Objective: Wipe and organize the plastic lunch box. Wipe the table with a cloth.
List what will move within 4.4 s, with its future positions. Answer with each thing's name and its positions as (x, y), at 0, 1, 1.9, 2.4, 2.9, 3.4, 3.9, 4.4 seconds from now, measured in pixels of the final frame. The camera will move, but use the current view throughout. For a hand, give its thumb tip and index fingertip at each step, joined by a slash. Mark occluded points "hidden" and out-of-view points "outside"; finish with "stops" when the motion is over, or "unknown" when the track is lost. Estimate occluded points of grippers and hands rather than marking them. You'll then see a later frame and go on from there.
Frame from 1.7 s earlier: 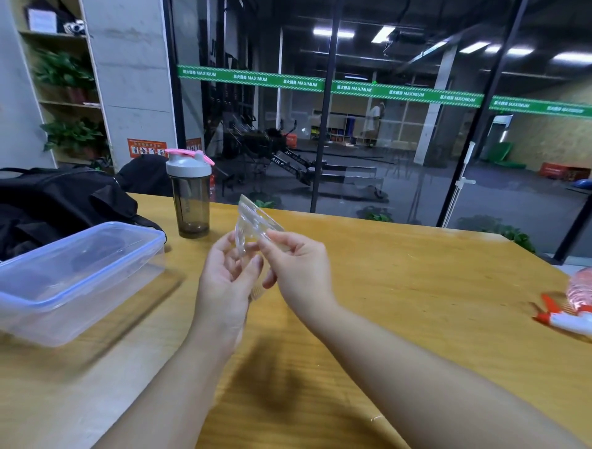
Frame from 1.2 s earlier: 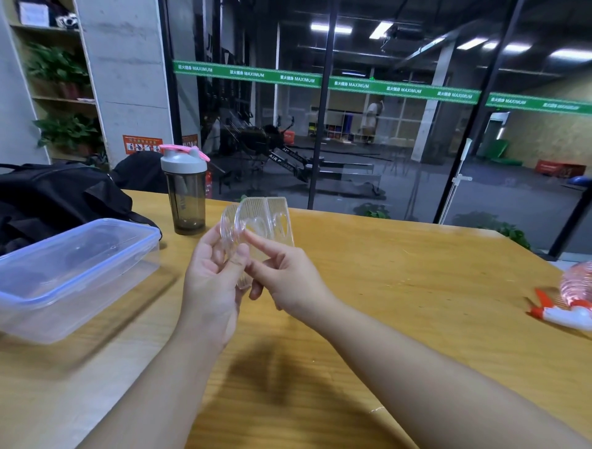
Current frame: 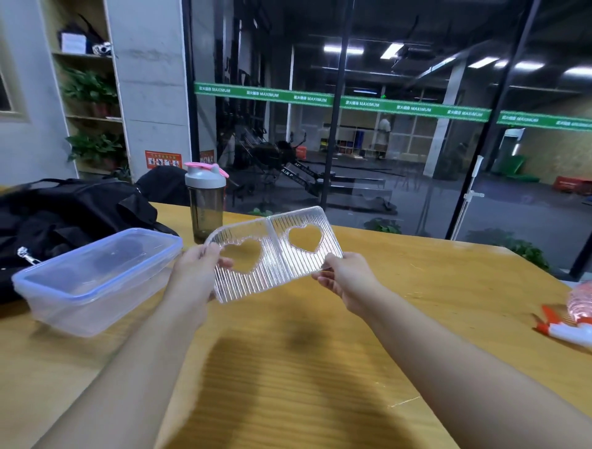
clear ribbed plastic tray with heart cutouts: (274, 251) (144, 233) (103, 252) (109, 250) (123, 247) stops
pink spray bottle: (581, 313) (581, 313) (581, 313) (581, 313) (581, 313) (581, 313) (581, 313) outside
left hand: (214, 242)/(226, 247) (73, 242)/(80, 248) (31, 253)/(34, 255) (70, 265)/(48, 252) (142, 256)/(124, 227) (283, 250)/(254, 226) (425, 296)/(408, 250) (408, 316)/(396, 274)
right hand: (328, 264)/(324, 264) (261, 270)/(262, 263) (260, 279)/(259, 272) (259, 283)/(257, 275) (279, 282)/(276, 275) (363, 261)/(366, 248) (489, 290)/(499, 266) (562, 325)/(563, 306)

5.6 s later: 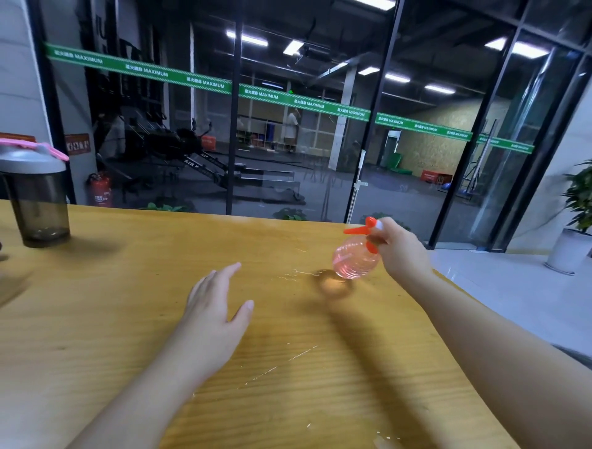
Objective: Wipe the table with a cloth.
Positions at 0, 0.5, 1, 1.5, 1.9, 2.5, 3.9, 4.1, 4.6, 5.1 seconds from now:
pink spray bottle: (362, 253) (250, 247) (72, 262) outside outside outside hidden hidden hidden hidden
left hand: (249, 295)/(239, 256) (253, 262)/(228, 212) (116, 244)/(103, 226) outside outside outside (186, 311)/(189, 271) (268, 315)/(265, 269) (411, 354)/(389, 289) (435, 355)/(421, 310)
right hand: (376, 235)/(380, 239) (268, 181)/(260, 203) (80, 181)/(78, 211) outside outside outside (194, 289)/(185, 270) (276, 281)/(258, 267) (476, 308)/(477, 289) (529, 345)/(516, 324)

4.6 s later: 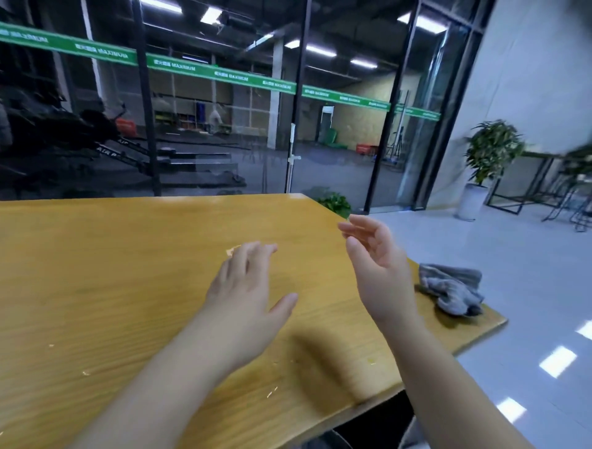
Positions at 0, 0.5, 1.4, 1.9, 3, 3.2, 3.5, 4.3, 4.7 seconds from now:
gray striped cloth: (451, 288) (451, 288) (445, 297) (346, 237) (233, 295) (212, 297) (188, 305) (201, 271) (328, 278)
left hand: (295, 283)/(275, 231) (318, 281)/(311, 247) (314, 286)/(315, 255) (321, 287)/(306, 218) (201, 242)/(205, 238) (174, 244)/(184, 246) (145, 251)/(157, 248) (105, 286)/(115, 267) (127, 330)/(143, 307)
right hand: (349, 235)/(345, 217) (405, 265)/(397, 251) (435, 270)/(428, 269) (335, 202)/(339, 205) (240, 267)/(243, 263) (236, 240)/(235, 268) (188, 287)/(206, 293) (229, 236)/(212, 248) (335, 245)/(332, 254)

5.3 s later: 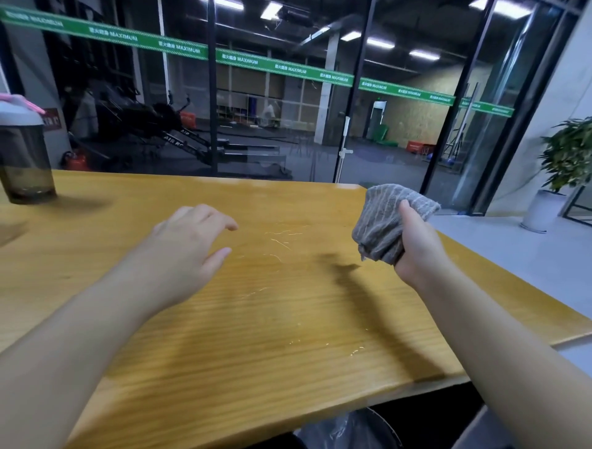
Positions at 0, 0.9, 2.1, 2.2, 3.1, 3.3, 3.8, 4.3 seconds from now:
gray striped cloth: (389, 222) (314, 166) (298, 193) (297, 192) (234, 188) (198, 199) (287, 196) (233, 195)
left hand: (232, 242)/(241, 220) (226, 184)/(233, 169) (205, 200)/(208, 193) (194, 203)/(192, 199) (158, 198)/(164, 201) (161, 199)/(163, 203) (159, 202)/(163, 203) (158, 200)/(160, 208)
right hand: (400, 200)/(386, 213) (318, 171)/(310, 170) (286, 194)/(296, 193) (284, 193)/(295, 192) (222, 192)/(230, 187) (194, 206)/(195, 197) (273, 200)/(285, 195) (219, 202)/(226, 199)

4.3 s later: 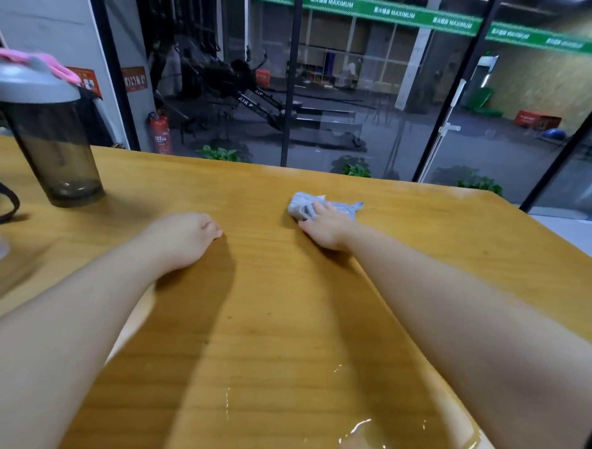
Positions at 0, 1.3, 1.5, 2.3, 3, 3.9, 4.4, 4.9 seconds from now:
gray striped cloth: (319, 208) (186, 316) (132, 386) outside outside outside outside (500, 374)
left hand: (218, 221)/(220, 227) (15, 331)/(51, 289) outside/(33, 309) outside outside (338, 446)/(369, 441) (257, 397)/(287, 406) (278, 415)/(302, 417)
right hand: (300, 219)/(307, 209) (144, 364)/(167, 305) outside/(112, 363) unknown

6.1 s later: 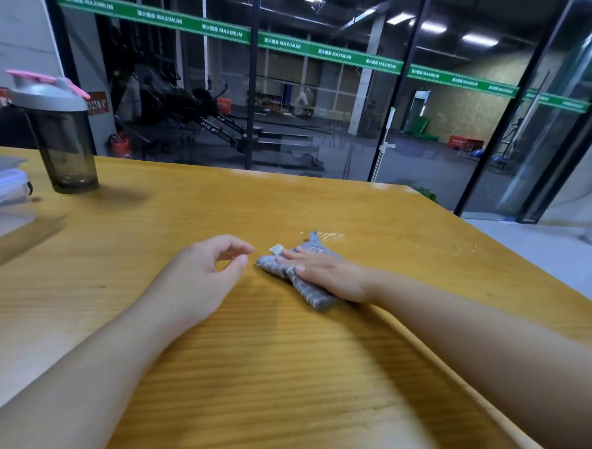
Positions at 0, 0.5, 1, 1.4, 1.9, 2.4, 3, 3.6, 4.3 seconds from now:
gray striped cloth: (305, 273) (372, 242) (315, 233) (258, 249) (231, 316) (352, 253) (252, 258) (209, 350) (342, 257)
left hand: (246, 254)/(258, 250) (241, 253)/(253, 251) (234, 247)/(245, 245) (203, 238)/(216, 236) (191, 233)/(208, 226) (206, 238)/(219, 236) (188, 230)/(200, 229) (178, 234)/(190, 233) (184, 229)/(197, 230)
right hand: (295, 269)/(278, 257) (361, 238)/(360, 226) (302, 228)/(301, 218) (239, 249)/(238, 232) (216, 331)/(196, 298) (337, 252)/(336, 236) (224, 259)/(225, 238) (172, 382)/(154, 331) (330, 248)/(327, 236)

